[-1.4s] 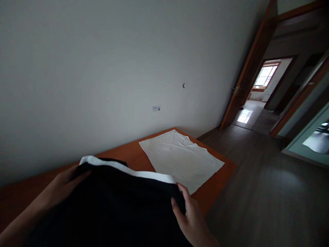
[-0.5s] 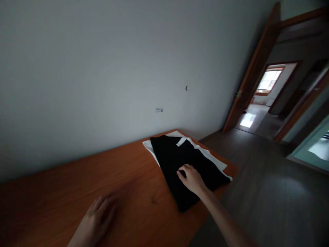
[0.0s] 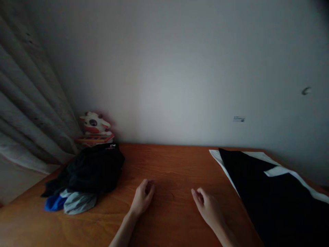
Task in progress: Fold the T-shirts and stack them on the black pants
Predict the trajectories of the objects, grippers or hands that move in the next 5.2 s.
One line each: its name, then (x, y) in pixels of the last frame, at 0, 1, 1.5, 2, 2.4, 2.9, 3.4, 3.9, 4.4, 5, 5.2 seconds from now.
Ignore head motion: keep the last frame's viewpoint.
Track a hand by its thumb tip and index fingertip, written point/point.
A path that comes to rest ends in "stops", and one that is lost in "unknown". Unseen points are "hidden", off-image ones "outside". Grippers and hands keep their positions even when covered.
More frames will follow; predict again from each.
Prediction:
black T-shirt with PAWS print: (98, 165) (98, 165) (95, 166) (133, 178) (166, 189) (167, 189) (171, 192) (167, 194) (171, 196) (170, 192) (168, 192)
right hand: (193, 191)/(197, 200) (196, 193)/(198, 202) (196, 193)/(199, 204) (196, 192)/(199, 201) (197, 193)/(198, 184) (192, 198)/(192, 192) (190, 199)/(190, 198) (187, 194)/(190, 179) (198, 179)/(192, 178) (216, 181)/(211, 175) (196, 186)/(193, 181)

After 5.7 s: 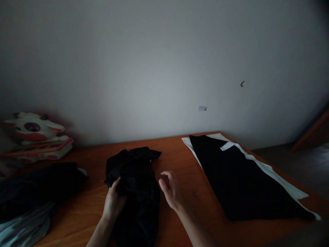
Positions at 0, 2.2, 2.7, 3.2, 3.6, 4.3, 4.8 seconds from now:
black T-shirt with PAWS print: (136, 192) (149, 195) (116, 200) (123, 201) (127, 201) (143, 193) (141, 194)
right hand: (160, 181)/(160, 175) (169, 171)/(170, 165) (154, 177)/(160, 167) (157, 176)/(157, 178) (163, 177)/(162, 176) (204, 178)/(200, 174) (184, 188)/(184, 182)

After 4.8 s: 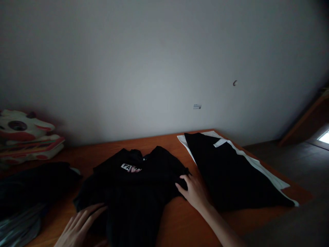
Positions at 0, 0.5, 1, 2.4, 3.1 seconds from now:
black T-shirt with PAWS print: (136, 191) (143, 176) (141, 172) (143, 175) (142, 176)
left hand: (102, 237)/(107, 208) (120, 192)/(124, 186) (126, 195)/(125, 191) (112, 184)/(113, 185) (118, 195)/(120, 184)
right hand: (178, 184)/(178, 178) (178, 170)/(175, 162) (159, 192)/(157, 191) (183, 167)/(182, 166) (169, 187)/(170, 171)

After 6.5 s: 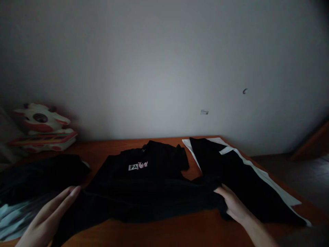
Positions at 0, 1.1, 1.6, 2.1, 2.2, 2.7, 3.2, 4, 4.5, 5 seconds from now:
black T-shirt with PAWS print: (144, 187) (147, 189) (147, 188) (147, 194) (147, 193) (147, 196) (148, 199) (149, 200) (145, 201) (147, 204)
left hand: (66, 200)/(81, 191) (125, 184)/(124, 175) (113, 186)/(111, 175) unknown
right hand: (206, 187)/(201, 187) (181, 164)/(186, 161) (192, 156)/(191, 156) (203, 176)/(201, 173) (196, 168)/(195, 166) (176, 166)/(178, 170) (171, 163)/(175, 158) (182, 167)/(187, 174) (175, 166)/(178, 172) (181, 173)/(184, 181)

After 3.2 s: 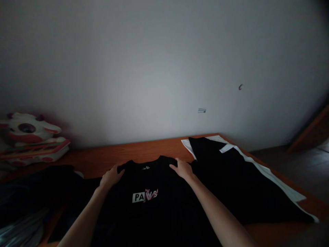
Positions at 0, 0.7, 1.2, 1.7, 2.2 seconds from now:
black T-shirt with PAWS print: (149, 207) (150, 210) (146, 210) (147, 215) (148, 198)
left hand: (123, 169)/(120, 168) (110, 200)/(110, 198) unknown
right hand: (171, 166)/(175, 160) (182, 170)/(189, 177) (175, 170)/(179, 176) (182, 177)/(185, 185) (172, 182)/(176, 172)

